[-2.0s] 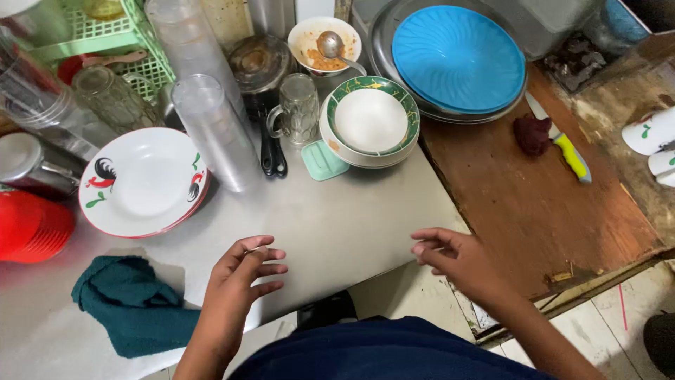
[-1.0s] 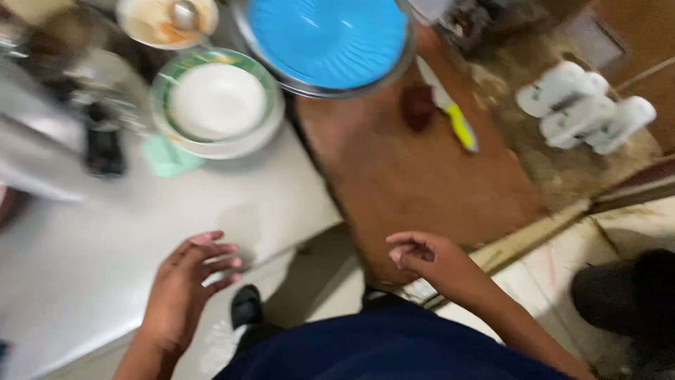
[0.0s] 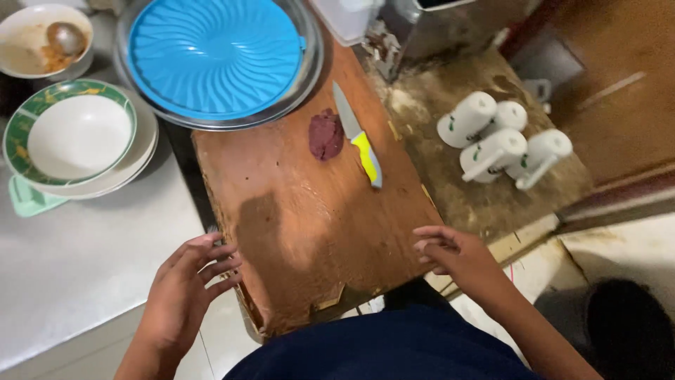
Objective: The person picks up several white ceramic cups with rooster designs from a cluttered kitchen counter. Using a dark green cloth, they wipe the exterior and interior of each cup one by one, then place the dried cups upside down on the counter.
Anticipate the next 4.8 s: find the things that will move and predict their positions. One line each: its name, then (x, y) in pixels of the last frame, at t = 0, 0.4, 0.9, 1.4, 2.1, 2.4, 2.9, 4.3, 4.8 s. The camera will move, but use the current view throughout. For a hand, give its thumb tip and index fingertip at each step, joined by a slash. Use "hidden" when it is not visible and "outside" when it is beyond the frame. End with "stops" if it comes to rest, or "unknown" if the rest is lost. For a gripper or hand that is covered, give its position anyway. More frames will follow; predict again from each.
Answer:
white rooster mug with red rim: (467, 118) (467, 118) (458, 129) (465, 95) (425, 193) (425, 198) (419, 201) (412, 203) (420, 186)
white rooster mug with red rim: (493, 155) (493, 155) (493, 155) (493, 155) (493, 155) (493, 155) (490, 148) (501, 181) (445, 174)
white rooster mug with red rim: (541, 157) (541, 157) (541, 157) (541, 157) (547, 148) (539, 155) (534, 179) hidden (489, 178)
left hand: (199, 244)/(219, 238) (249, 223)/(259, 217) (381, 201)/(381, 194) (401, 169)/(404, 163) (422, 168)/(422, 169) (424, 174)/(426, 175) (415, 175)/(416, 176) (397, 173)/(411, 171) (414, 157)/(421, 158)
right hand: (425, 246)/(417, 237) (461, 169)/(457, 162) (456, 137)/(458, 101) (477, 98)/(466, 76) (546, 195)/(530, 184) (517, 193)/(507, 194) (489, 191)/(458, 188) (475, 156)/(467, 162) (462, 148)/(450, 148)

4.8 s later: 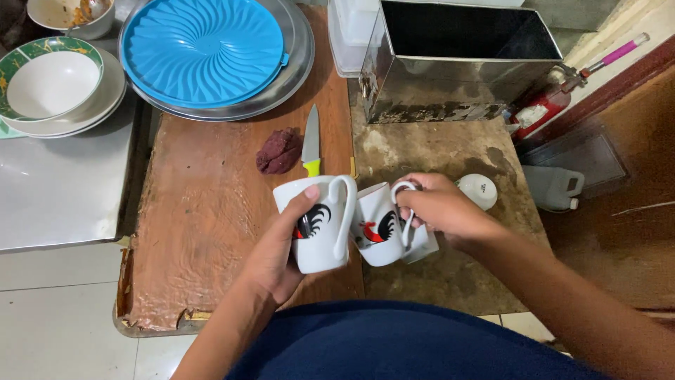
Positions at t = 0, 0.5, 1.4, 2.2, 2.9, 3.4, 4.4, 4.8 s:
white rooster mug with red rim: (315, 223) (319, 220) (345, 229) (348, 288) (358, 269) (329, 236) (190, 234) (146, 219)
white rooster mug with red rim: (379, 224) (366, 218) (382, 208) (393, 246) (398, 232) (366, 195) (221, 186) (180, 173)
white rooster mug with red rim: (421, 244) (390, 257) (397, 270) (418, 310) (430, 301) (395, 265) (245, 249) (201, 234)
small white cup with green floral print: (476, 192) (476, 192) (476, 192) (447, 192) (431, 166) (259, 141) outside outside
left hand: (312, 190)/(336, 196) (340, 197)/(331, 194) (364, 223)/(332, 188) (435, 224)/(461, 186) (428, 155)/(422, 144) (223, 116)/(267, 117) outside/(105, 206) outside/(41, 194)
right hand: (402, 203)/(393, 199) (390, 207)/(389, 207) (391, 217)/(389, 217) (382, 269)/(381, 268) (393, 258)/(392, 259) (370, 219)/(367, 220) (223, 212)/(233, 206) (180, 194)/(192, 193)

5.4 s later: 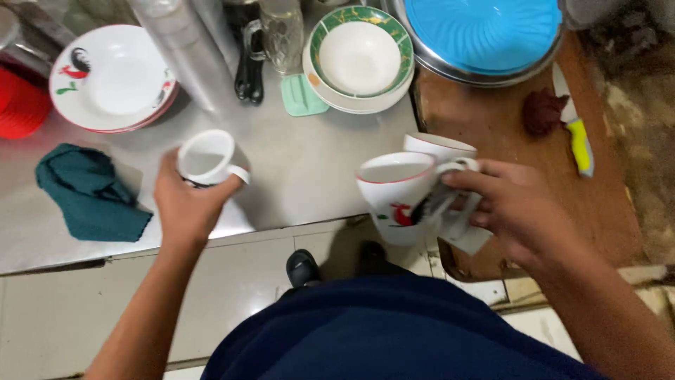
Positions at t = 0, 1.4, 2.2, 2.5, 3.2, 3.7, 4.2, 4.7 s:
white rooster mug with red rim: (399, 197) (187, 133) (173, 133) (165, 140) (163, 146) (175, 144) (180, 141) (184, 135)
white rooster mug with red rim: (440, 154) (246, 88) (230, 93) (222, 93) (228, 93) (237, 96) stops
white rooster mug with red rim: (466, 228) (274, 109) (269, 107) (269, 107) (269, 156) (265, 164) (258, 121) (284, 125)
small white cup with green floral print: (209, 159) (129, 100) stops
left hand: (241, 177)/(203, 150) (165, 122)/(204, 129) (167, 143)/(175, 121) (158, 148)/(170, 128) (160, 155)/(173, 136) (170, 157)/(183, 136) (175, 155)/(185, 140) (182, 152)/(189, 138)
right hand: (451, 175)/(445, 175) (246, 137)/(253, 135) (244, 123)/(242, 144) (236, 124)/(239, 141) (244, 123)/(245, 134) (249, 130)/(253, 136) (271, 126)/(272, 157) (297, 159)/(286, 194)

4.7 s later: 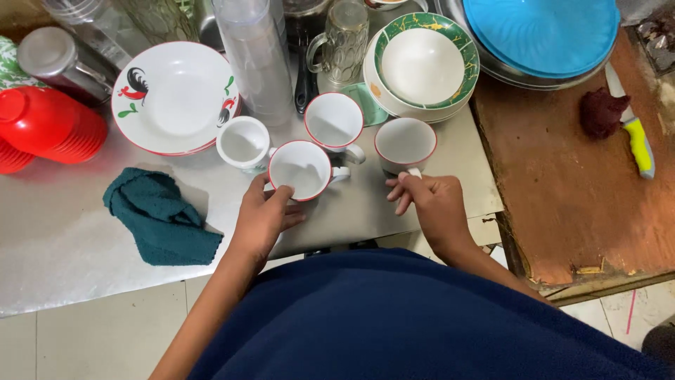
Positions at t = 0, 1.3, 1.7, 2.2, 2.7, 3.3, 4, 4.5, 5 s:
white rooster mug with red rim: (405, 146) (420, 138) (413, 138) (398, 138) (380, 127) (377, 134) (378, 127) (357, 141) (357, 141)
small white cup with green floral print: (244, 145) (244, 144) (217, 170) (168, 199) (107, 206) (124, 204) (126, 196) (100, 193) (37, 197)
left hand: (289, 188)/(283, 174) (249, 175)/(239, 159) (244, 190)/(219, 193) (142, 195)/(175, 184) (83, 194)/(135, 182) (98, 193)/(151, 186) (108, 185)/(154, 185) (70, 189)/(125, 173) outside/(88, 161)
right hand: (405, 176)/(400, 211) (400, 179)/(405, 202) (404, 179)/(426, 176) (392, 175)/(411, 170) (350, 193)/(357, 153) (341, 163)/(345, 151) (344, 155)/(356, 143) (352, 192)/(376, 156) (191, 257)/(195, 243)

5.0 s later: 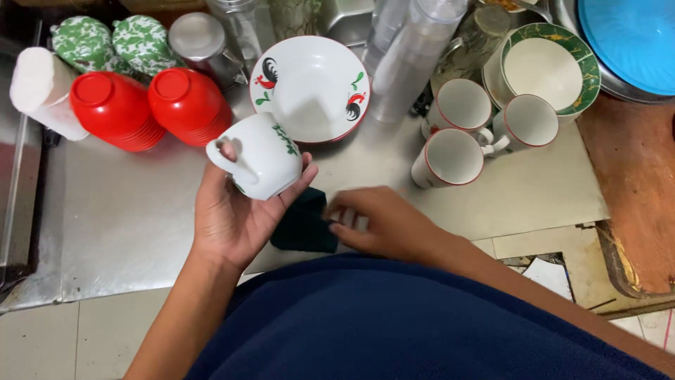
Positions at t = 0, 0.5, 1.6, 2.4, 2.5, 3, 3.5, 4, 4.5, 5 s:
small white cup with green floral print: (259, 156) (255, 169) (251, 184) (273, 177) (274, 169) (250, 123) (244, 117) (250, 110) (281, 139) (261, 122)
dark green cloth: (304, 223) (283, 235) (289, 186) (319, 194) (316, 199) (285, 160) (270, 158) (281, 172) (320, 196) (296, 173)
left hand: (224, 142)/(269, 129) (204, 148)/(267, 147) (232, 143)/(268, 146) (272, 144)/(282, 136) (258, 132)/(284, 134) (220, 92)/(266, 100) (206, 91)/(270, 100) (198, 100)/(268, 102) (260, 111)/(315, 120) (222, 111)/(280, 117)
right hand: (338, 230)/(335, 217) (295, 238)/(283, 205) (315, 225)/(286, 172) (315, 176)/(294, 181) (304, 184)/(285, 171) (271, 174)/(260, 121) (279, 190)/(260, 117) (290, 67)/(286, 64) (302, 119)/(301, 106) (314, 104)/(313, 99)

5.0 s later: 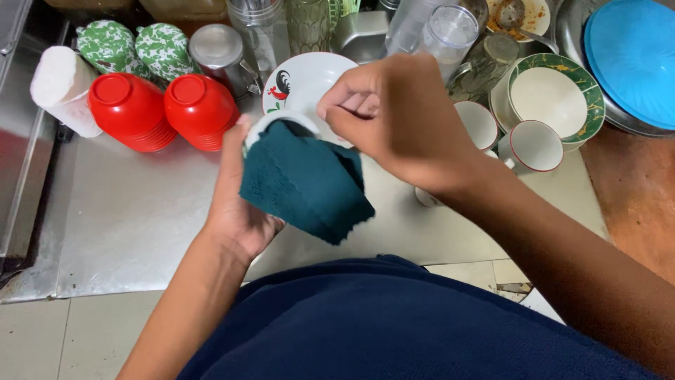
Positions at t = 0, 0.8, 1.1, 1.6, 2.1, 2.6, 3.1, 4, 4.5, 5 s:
small white cup with green floral print: (276, 131) (291, 158) (283, 165) (291, 157) (287, 172) (285, 155) (293, 179) (319, 194) (315, 178) (314, 183)
dark green cloth: (306, 182) (337, 168) (305, 193) (320, 200) (312, 212) (327, 189) (319, 224) (349, 214) (361, 221) (349, 207)
left hand: (241, 118)/(294, 127) (271, 127)/(301, 133) (262, 122)/(306, 138) (272, 125)/(302, 138) (278, 136)/(300, 144) (246, 130)/(304, 134) (277, 144)/(305, 152) (303, 150)/(334, 187) (293, 153)/(317, 158) (289, 138)/(324, 157)
right hand: (330, 116)/(329, 112) (325, 134)/(307, 139) (313, 215)/(281, 176) (309, 170)/(294, 168) (298, 202)/(292, 175) (315, 191)/(306, 154) (327, 180)/(305, 175) (366, 224)/(332, 193) (353, 196)/(328, 184) (365, 217)/(330, 196)

